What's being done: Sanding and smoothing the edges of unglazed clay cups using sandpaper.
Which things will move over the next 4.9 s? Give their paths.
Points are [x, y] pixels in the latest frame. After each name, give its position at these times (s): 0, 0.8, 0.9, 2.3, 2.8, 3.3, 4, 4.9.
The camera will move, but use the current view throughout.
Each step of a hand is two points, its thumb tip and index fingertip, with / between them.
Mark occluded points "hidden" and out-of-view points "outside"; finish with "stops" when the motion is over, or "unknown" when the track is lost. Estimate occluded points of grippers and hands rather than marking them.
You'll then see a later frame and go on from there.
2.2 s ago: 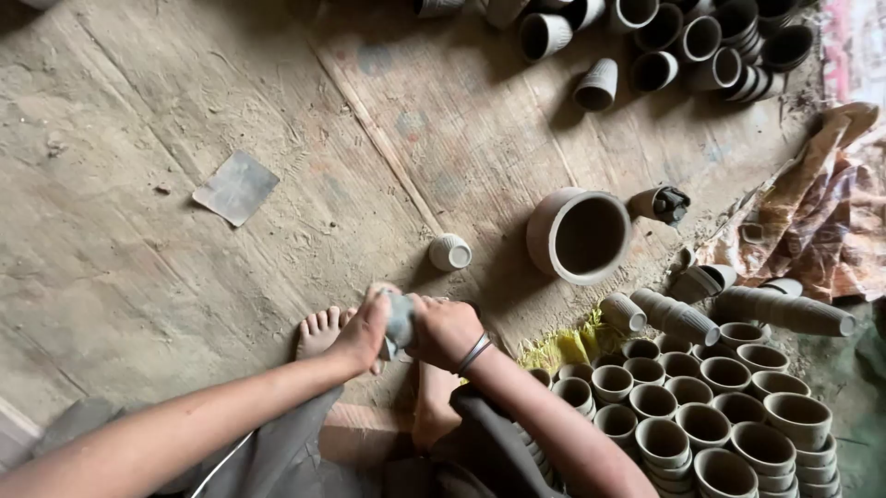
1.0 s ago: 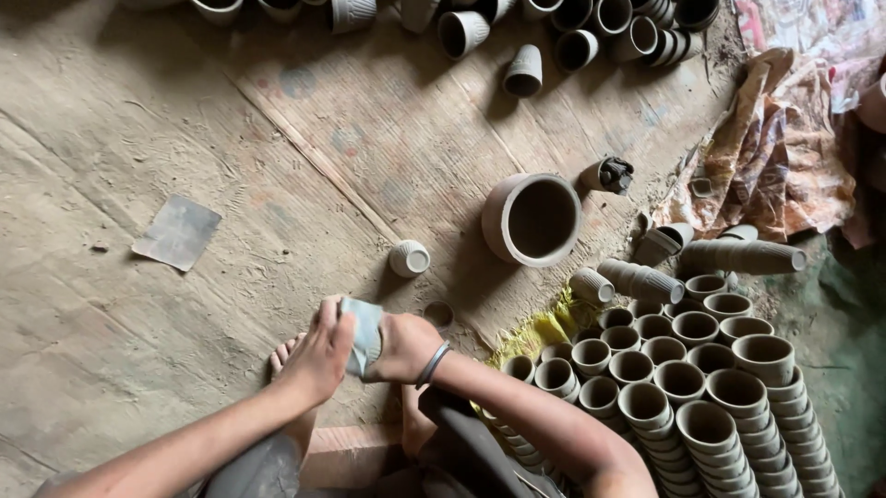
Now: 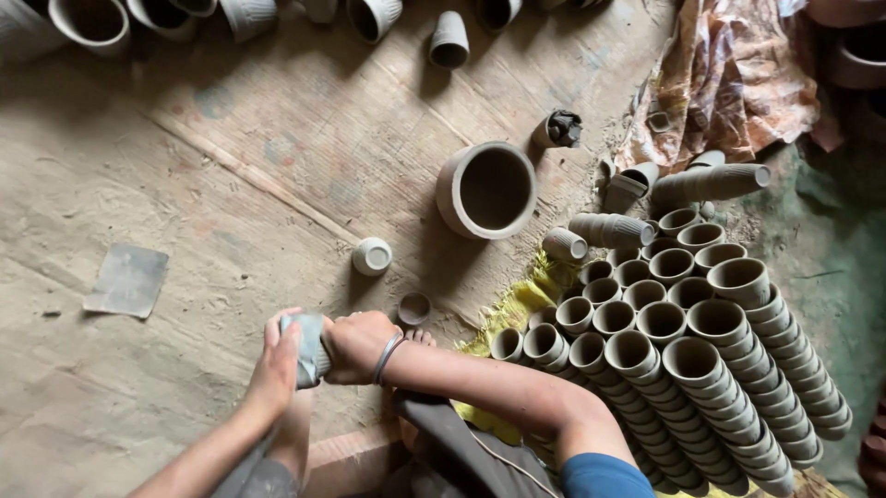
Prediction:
crumpled blue-grey sandpaper: [302, 346] [291, 370] [300, 356] hidden [247, 358] [363, 408] [322, 380] [276, 193]
ribbed clay cup: [321, 351] [308, 359] [323, 355] hidden [279, 377] [375, 403] [399, 289] [381, 288]
left hand: [294, 337]/[298, 317] [274, 341]/[297, 339] [290, 341]/[294, 319] unknown
right hand: [332, 374]/[337, 343] [320, 356]/[323, 337] [321, 383]/[329, 338] [384, 341]/[383, 328] [365, 367]/[374, 325] [375, 443]/[338, 418] [419, 305]/[417, 276] [392, 314]/[384, 265]

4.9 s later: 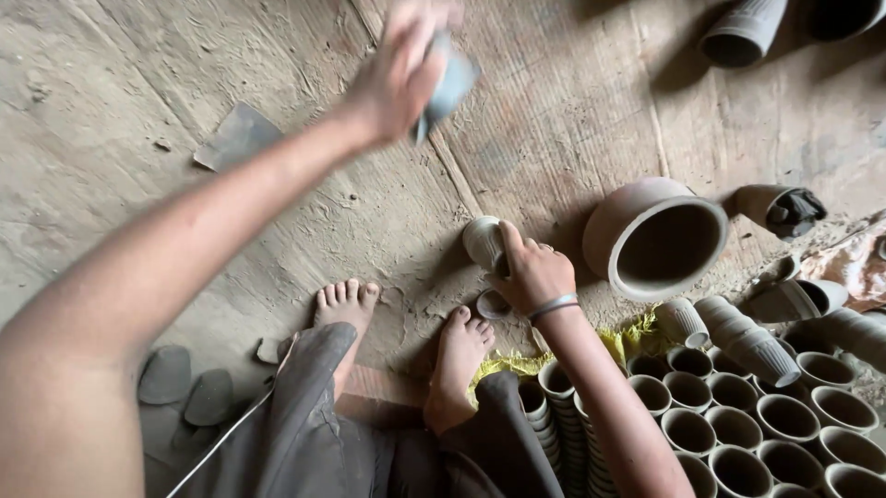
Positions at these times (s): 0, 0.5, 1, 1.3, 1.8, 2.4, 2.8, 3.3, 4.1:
crumpled blue-grey sandpaper: [446, 86] [423, 85] [398, 83] [395, 81] [391, 93] [386, 107] [384, 117] [390, 142] [389, 168]
ribbed clay cup: [490, 245] [500, 269] [512, 281] [575, 355] [574, 351] [533, 336] [509, 254] [502, 248] [551, 349]
ribbed clay cup: hidden hidden hidden hidden [471, 50] [481, 52] [465, 59] [430, 69] [435, 83]
right hand: [486, 278]/[507, 223] [499, 299]/[514, 242] [511, 314]/[522, 254] [583, 348]/[556, 310] [586, 307]/[532, 328] [565, 319]/[508, 290] [511, 291]/[526, 242] [506, 286]/[527, 242] [575, 324]/[525, 301]

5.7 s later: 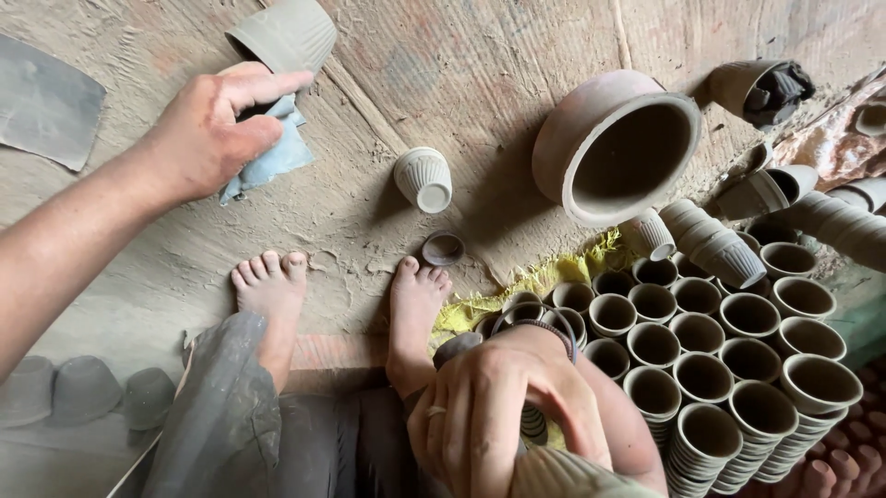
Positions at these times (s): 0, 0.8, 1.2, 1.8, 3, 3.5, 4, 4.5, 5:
crumpled blue-grey sandpaper: [274, 149] [325, 182] [433, 416] hidden [349, 354] [369, 386] [336, 376] [323, 356] [282, 118]
ribbed clay cup: [574, 476] [472, 233] [524, 459] outside [454, 319] [502, 265] [521, 326] [479, 396] [348, 363]
ribbed clay cup: [285, 37] [291, 56] stops
left hand: [274, 124]/[307, 81] [288, 161]/[316, 128] outside outside [381, 443]/[410, 363] outside/[452, 365] [325, 470]/[410, 334] [307, 427]/[403, 315] [330, 314]/[407, 292]
right hand: outside [478, 311]/[515, 225] [559, 458]/[601, 359] unknown

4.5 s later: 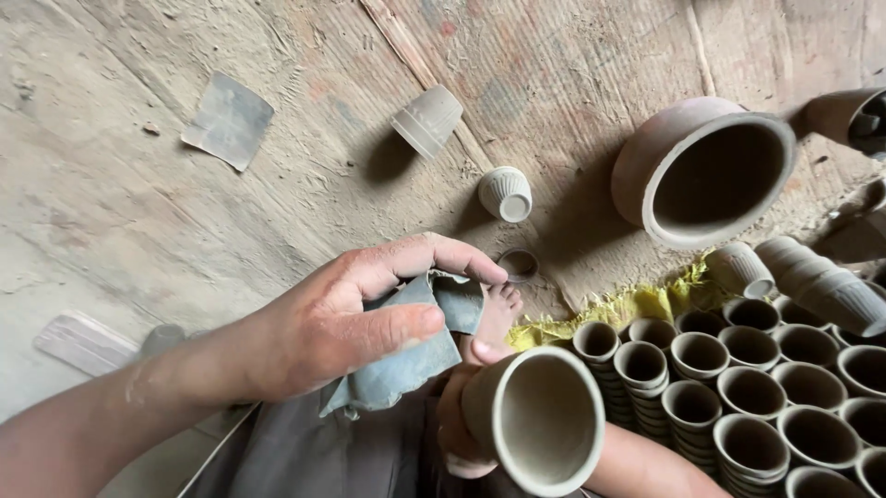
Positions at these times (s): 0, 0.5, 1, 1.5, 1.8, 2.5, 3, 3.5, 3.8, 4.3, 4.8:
crumpled blue-grey sandpaper: [404, 346] [413, 137] stops
ribbed clay cup: [537, 415] [429, 347] [410, 370] [422, 352] [423, 352] [414, 367] [410, 357] [409, 402] [452, 393] [487, 368] [458, 400]
small clay shard: hidden hidden hidden hidden hidden hidden hidden [424, 286] [445, 301] [456, 332] [411, 355]
left hand: [432, 324]/[495, 282] [440, 274]/[491, 281] [412, 334]/[437, 322] [422, 310]/[441, 315] [435, 310]/[447, 299] [438, 296]/[439, 314] [424, 270]/[436, 298] [389, 250]/[433, 267] [402, 285]/[443, 276] [414, 339]/[450, 294] [433, 378]/[454, 341]
right hand: [503, 254]/[466, 268] [481, 313]/[455, 292] [413, 402]/[435, 317] [412, 370]/[416, 308] [420, 364]/[415, 325] [427, 354]/[398, 358] [407, 383]/[397, 376] [432, 388]/[391, 378] [472, 357]/[434, 386] [521, 324]/[479, 342] [476, 376]/[431, 336]

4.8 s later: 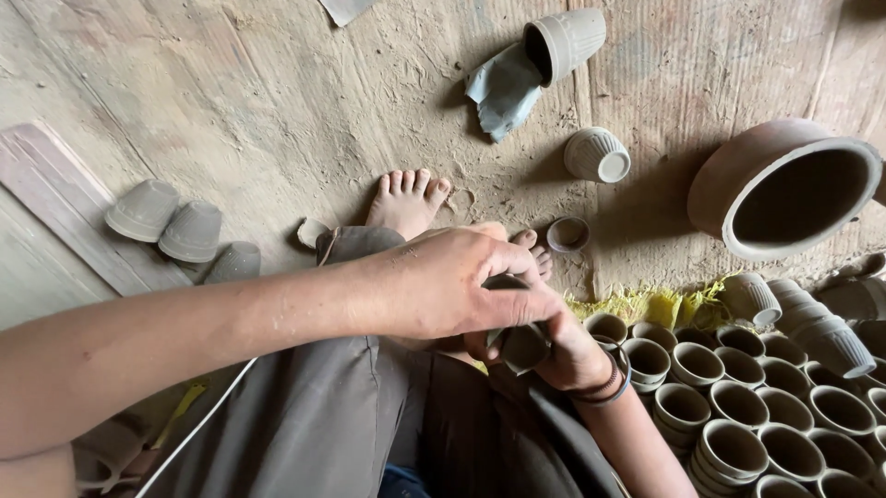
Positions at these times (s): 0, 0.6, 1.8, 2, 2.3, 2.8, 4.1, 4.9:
ribbed clay cup: [523, 343] [526, 339] [581, 280] [597, 277] [647, 282] [815, 306] [815, 257] [815, 257]
small clay shard: [505, 284] [476, 281] hidden hidden hidden hidden [539, 309] [556, 350]
left hand: [544, 304]/[540, 284] [522, 204]/[574, 232] [471, 231]/[507, 228] [444, 243]/[484, 235] [422, 253]/[457, 240] [424, 241]/[455, 230] [516, 328]/[584, 302] [546, 368]/[557, 352]
right hand: [567, 318]/[494, 282] [573, 339]/[482, 290] [622, 263]/[561, 240] [632, 259]/[566, 243] [671, 267]/[621, 238] [838, 316]/[806, 272] [524, 326]/[531, 284] [537, 365]/[571, 362]

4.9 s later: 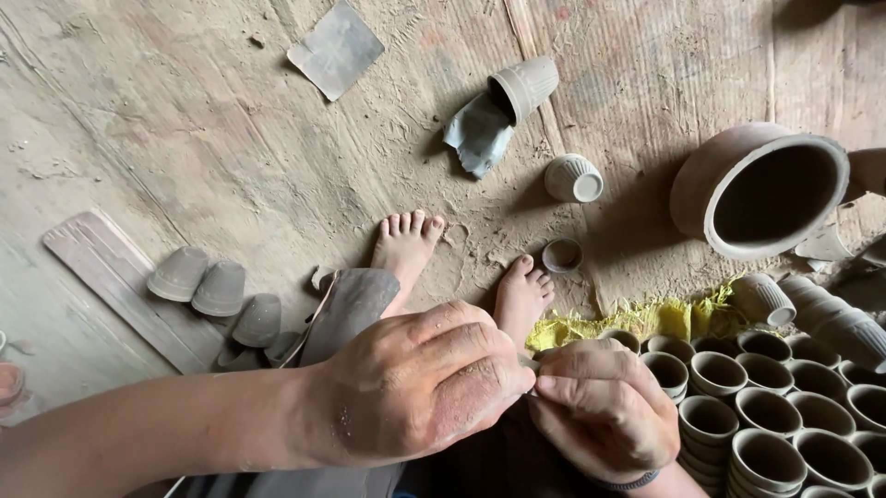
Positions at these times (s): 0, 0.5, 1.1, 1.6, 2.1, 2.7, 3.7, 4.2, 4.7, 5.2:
small clay shard: [530, 368] [567, 371] [539, 393] [526, 368] [523, 363] [536, 363] [536, 355] [537, 356] [583, 336] [557, 345]
left hand: [515, 385]/[519, 368] [506, 411]/[522, 388] [510, 402]/[514, 377] [507, 369]/[502, 346] [511, 337]/[512, 313] [501, 352]/[507, 354] [505, 327]/[527, 333] [508, 359]/[518, 325] [469, 338]/[482, 327] [524, 348]/[525, 321]
right hand: [525, 386]/[551, 379] [580, 387]/[583, 365] [531, 400]/[540, 376] [532, 378]/[544, 357] [526, 366]/[539, 355] [538, 365]/[551, 351] [537, 363]/[551, 348] [535, 360]/[548, 345] [581, 349]/[559, 337] [554, 347]/[573, 344]

